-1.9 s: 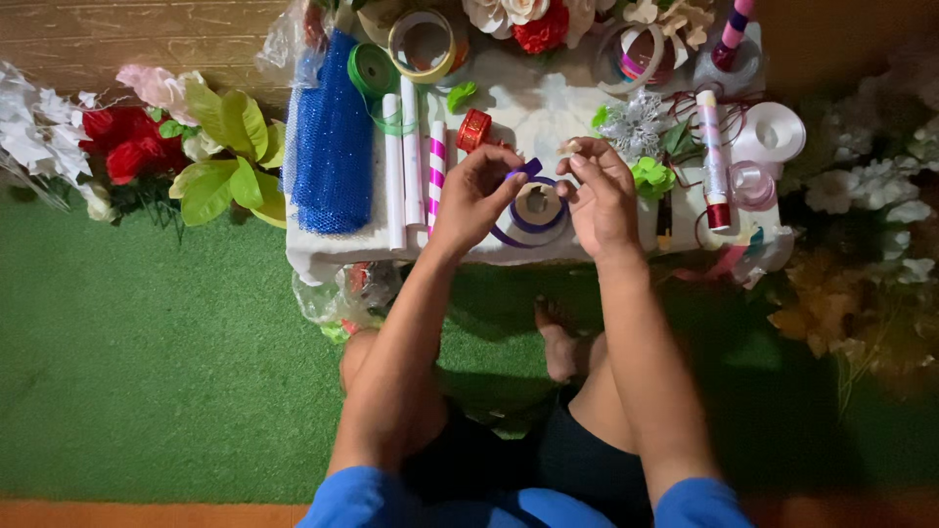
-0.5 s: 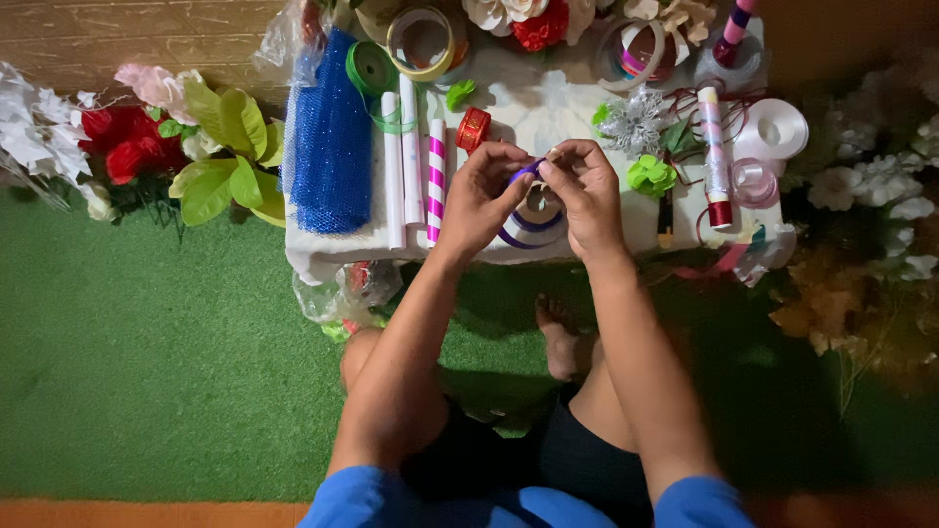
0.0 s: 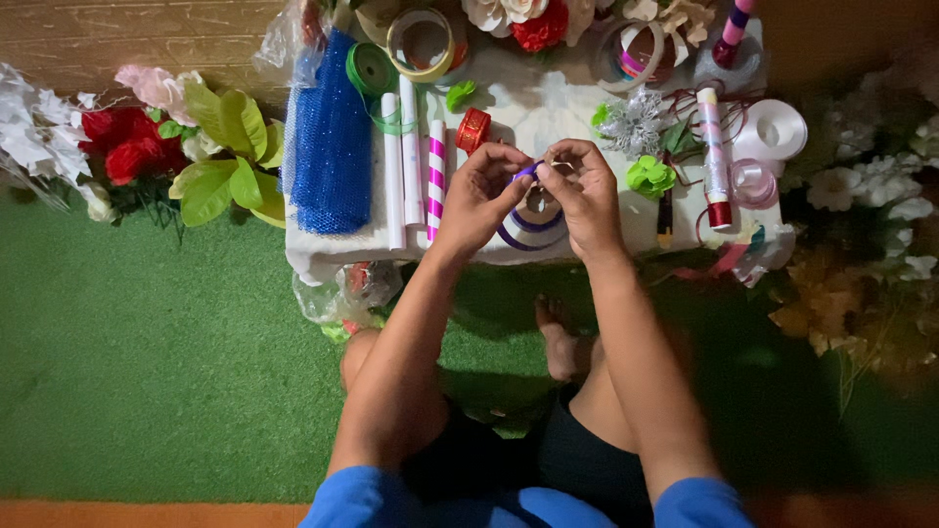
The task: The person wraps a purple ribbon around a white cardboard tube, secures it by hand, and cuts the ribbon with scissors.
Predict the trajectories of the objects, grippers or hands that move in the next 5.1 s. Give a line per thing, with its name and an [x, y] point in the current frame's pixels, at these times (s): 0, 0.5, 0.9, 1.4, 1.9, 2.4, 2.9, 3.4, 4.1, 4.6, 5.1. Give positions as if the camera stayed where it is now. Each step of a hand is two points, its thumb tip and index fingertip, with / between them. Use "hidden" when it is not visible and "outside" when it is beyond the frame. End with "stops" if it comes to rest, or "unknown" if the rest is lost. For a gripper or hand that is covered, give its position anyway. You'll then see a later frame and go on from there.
purple ribbon with its spool: [531, 210] [527, 210] [519, 209] [532, 189] [534, 191] [542, 200] stops
white tube with pink stripes: [436, 180] [436, 180] [436, 180] [436, 180] [439, 148] [447, 175] [487, 203] [489, 199] [490, 198] [495, 192] [495, 189]
left hand: [532, 180]/[523, 157] [528, 172]/[515, 147] [524, 168]/[504, 148] [399, 130]/[381, 99] [446, 153]/[434, 152] [455, 154]/[444, 125] [506, 179]/[509, 155] [510, 185]/[513, 162] [516, 186]/[514, 160] stops
right hand: [539, 164]/[554, 151] [529, 172]/[539, 158] [531, 166]/[530, 167] [568, 158]/[575, 155] [565, 161]/[571, 163] [565, 153]/[568, 151] [541, 166]/[541, 162] [524, 172]/[532, 163] [530, 167]/[543, 163] stops

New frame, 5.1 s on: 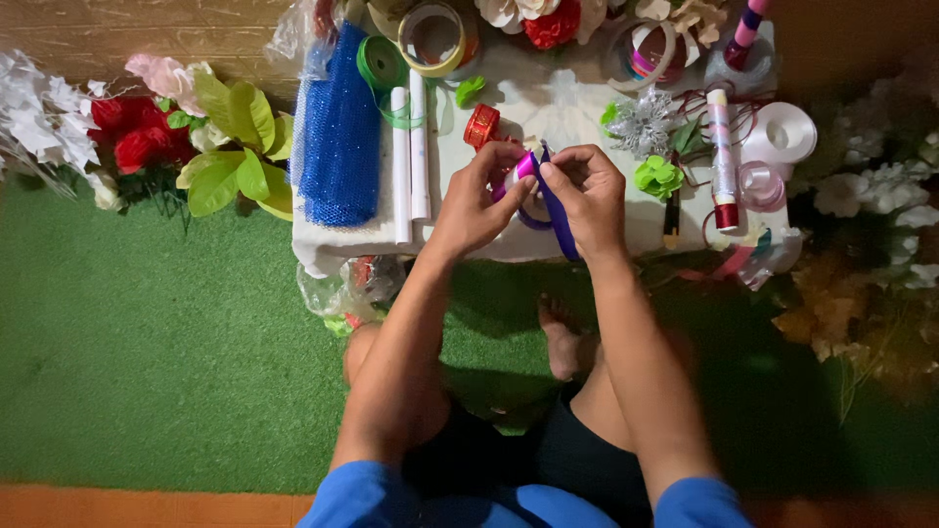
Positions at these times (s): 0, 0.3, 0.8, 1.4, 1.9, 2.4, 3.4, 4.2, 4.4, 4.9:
white tube with pink stripes: [505, 185] [501, 183] [499, 182] [493, 185] [493, 185] [487, 187] stops

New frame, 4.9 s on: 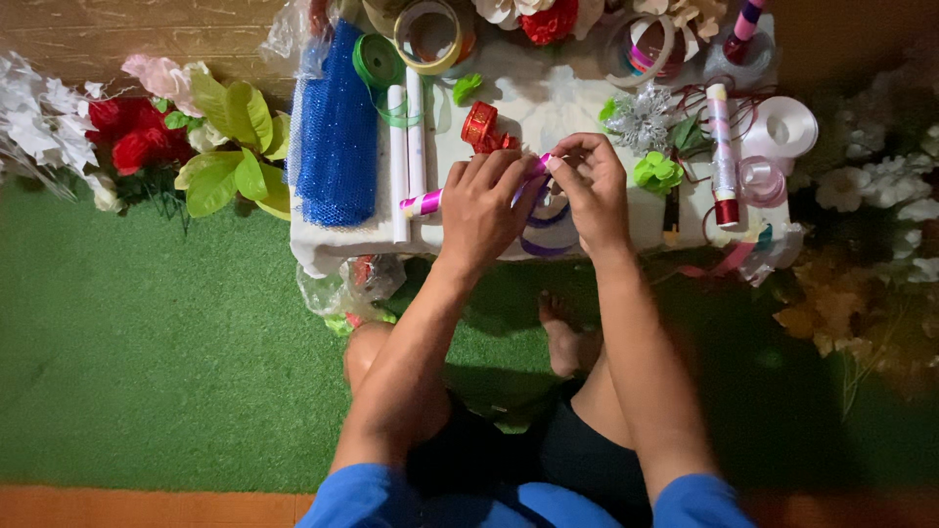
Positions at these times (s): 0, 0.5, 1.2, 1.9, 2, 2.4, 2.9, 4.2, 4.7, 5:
purple ribbon with its spool: [541, 216] [542, 216] [540, 216] [538, 215] [539, 215] [539, 215] [538, 215] [543, 203] [533, 191] [533, 191]
white tube with pink stripes: [481, 183] [479, 183] [478, 183] [478, 185] [478, 184] [477, 184] [476, 184] [480, 186] [496, 179] [494, 201]
left hand: [541, 175]/[533, 161] [539, 171]/[531, 158] [539, 174]/[531, 159] [537, 171]/[527, 155] [535, 170]/[527, 156] [532, 172]/[525, 155] [533, 171]/[524, 154] [540, 172]/[531, 155] [517, 151]/[511, 144] [514, 148]/[514, 147]
right hand: [554, 157]/[566, 146] [553, 159]/[560, 160] [551, 157]/[560, 161] [555, 161]/[561, 162] [542, 166]/[545, 164] [545, 162]/[548, 158] [544, 163]/[551, 154] [561, 151]/[556, 143] [529, 171]/[533, 172] [533, 167]/[535, 173]

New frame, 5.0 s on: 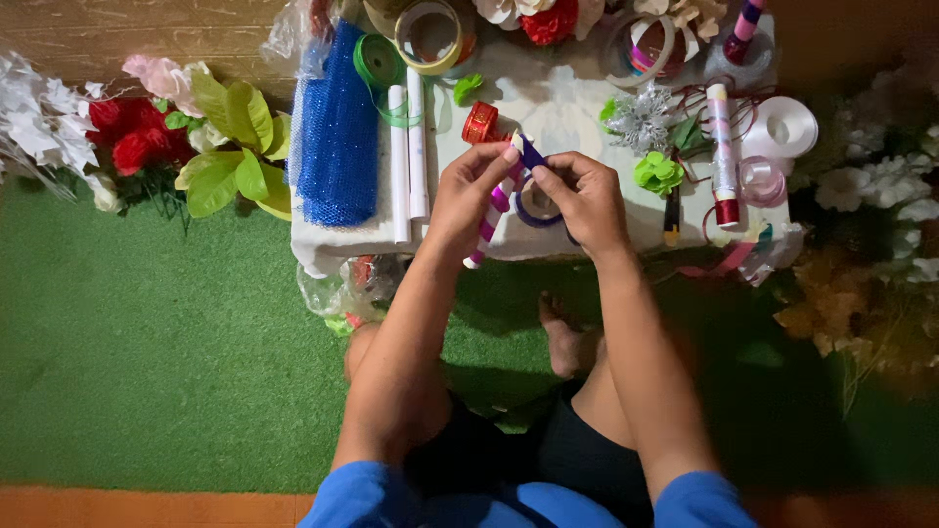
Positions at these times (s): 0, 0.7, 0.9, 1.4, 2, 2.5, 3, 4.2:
white tube with pink stripes: [494, 201] [499, 204] [498, 204] [504, 201] [511, 194] [513, 193] [514, 190] [520, 178]
left hand: [515, 148]/[515, 147] [523, 155]/[522, 157] [520, 151]/[524, 157] [536, 175]/[528, 148] [529, 163]/[524, 154] [537, 171]/[530, 155] [534, 169]/[525, 153] [527, 164]/[523, 146]

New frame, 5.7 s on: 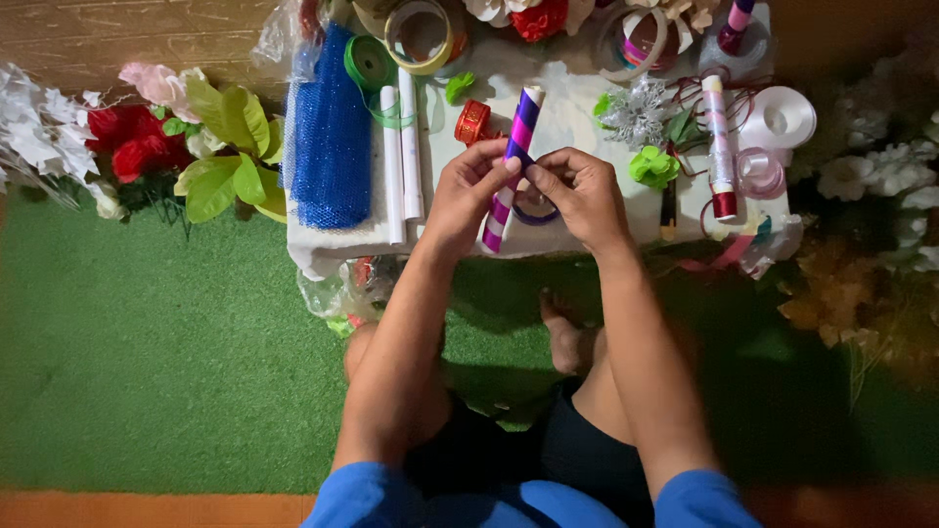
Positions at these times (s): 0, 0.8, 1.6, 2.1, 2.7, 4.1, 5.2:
purple ribbon with its spool: [534, 198] [535, 198] [538, 184] [532, 181] [557, 181] [541, 194] [538, 196]
white tube with pink stripes: [512, 169] [513, 166] [495, 148] [450, 132] [429, 128] [508, 148] [503, 147]
left hand: [527, 162]/[523, 144] [530, 171]/[520, 147] [499, 143]/[502, 128] [444, 129]/[449, 117] [423, 122]/[429, 112] [509, 148]/[506, 127] [510, 155]/[502, 127]
right hand: [525, 167]/[527, 176] [525, 167]/[527, 174] [567, 151]/[567, 150] [520, 219]/[561, 148] [556, 219]/[581, 141] [522, 156]/[525, 167] [521, 155]/[522, 169]

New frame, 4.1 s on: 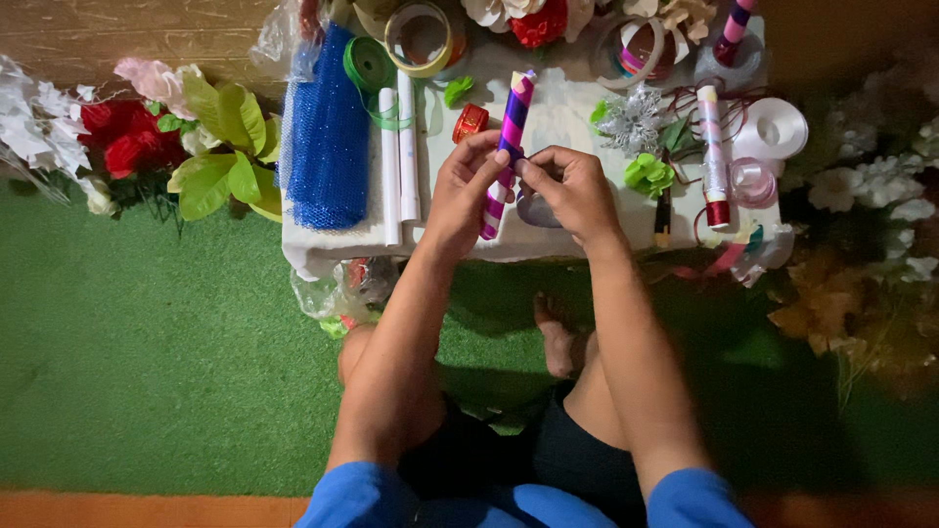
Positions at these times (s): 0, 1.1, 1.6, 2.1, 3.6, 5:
white tube with pink stripes: [505, 154] [500, 153] [508, 150] [508, 143] [513, 129] [513, 122]

